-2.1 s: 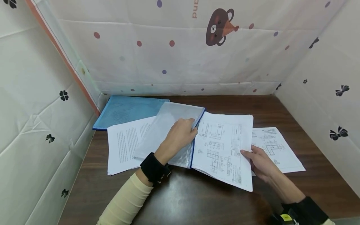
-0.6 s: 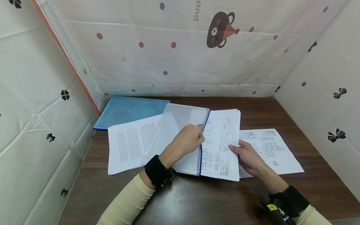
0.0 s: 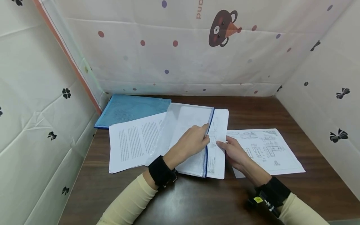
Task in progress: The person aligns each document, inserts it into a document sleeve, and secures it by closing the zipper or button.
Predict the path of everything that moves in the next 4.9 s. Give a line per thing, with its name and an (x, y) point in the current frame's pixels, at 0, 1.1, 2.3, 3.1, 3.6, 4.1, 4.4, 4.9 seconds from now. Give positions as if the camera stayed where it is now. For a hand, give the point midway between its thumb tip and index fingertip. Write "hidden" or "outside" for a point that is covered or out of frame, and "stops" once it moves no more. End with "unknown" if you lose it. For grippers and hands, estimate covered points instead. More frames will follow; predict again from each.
stack of technical drawings: (199, 141) (187, 139) hidden hidden hidden hidden hidden hidden
right hand: (218, 140) (204, 137) (217, 130) (237, 136) (242, 148) (261, 159) (263, 163) (265, 166)

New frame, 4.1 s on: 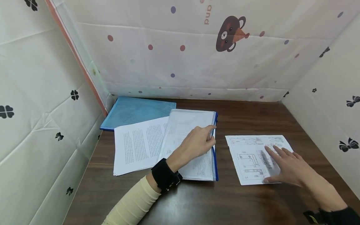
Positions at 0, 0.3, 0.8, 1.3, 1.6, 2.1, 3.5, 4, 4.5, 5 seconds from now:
single technical drawing sheet: (265, 159) (265, 158) (267, 158) (270, 158) (274, 154) (275, 152) (272, 144) (276, 143) (277, 132) (277, 131)
right hand: (267, 166) (270, 170) (271, 173) (269, 174) (273, 169) (276, 167) (286, 159) (296, 152) (303, 144) (307, 137)

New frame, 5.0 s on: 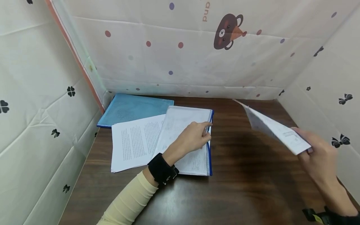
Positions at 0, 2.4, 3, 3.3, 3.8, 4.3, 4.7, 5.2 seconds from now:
single technical drawing sheet: (273, 128) hidden (266, 142) (257, 142) (248, 142) (244, 143) (240, 147) (237, 150)

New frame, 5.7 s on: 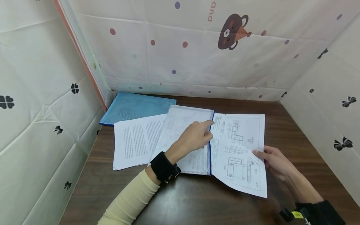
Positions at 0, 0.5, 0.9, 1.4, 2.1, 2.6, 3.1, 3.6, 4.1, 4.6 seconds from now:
single technical drawing sheet: (236, 151) (234, 150) (233, 149) (231, 151) (227, 150) (223, 149) (216, 148) (207, 148) (200, 146) (192, 145)
left hand: (213, 128) (213, 129) (213, 135) (215, 137) (217, 136) (217, 141) (218, 140) stops
right hand: (254, 150) (250, 149) (251, 148) (249, 149) (245, 148) (242, 146) (235, 145) (226, 144) (218, 141) (211, 141)

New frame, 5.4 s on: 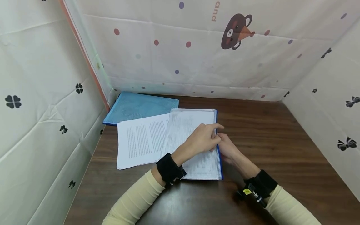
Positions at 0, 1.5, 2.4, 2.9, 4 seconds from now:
translucent white document pouch with blue zipper: (191, 143) (193, 148) (227, 164) (252, 154) (255, 140)
left hand: (223, 134) (224, 144) (222, 130) (219, 120) (218, 119)
right hand: (209, 140) (222, 121) (233, 120) (228, 117) (227, 113)

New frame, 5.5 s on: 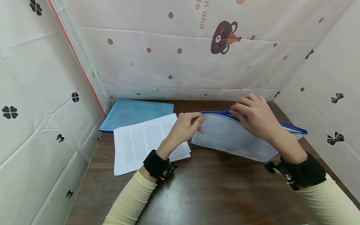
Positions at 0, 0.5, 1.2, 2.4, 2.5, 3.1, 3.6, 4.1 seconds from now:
translucent white document pouch with blue zipper: (245, 136) (244, 136) (244, 135) (236, 133) stops
right hand: (234, 112) (237, 113) (243, 114) (259, 117) (260, 117) (265, 118) (271, 119) (277, 120)

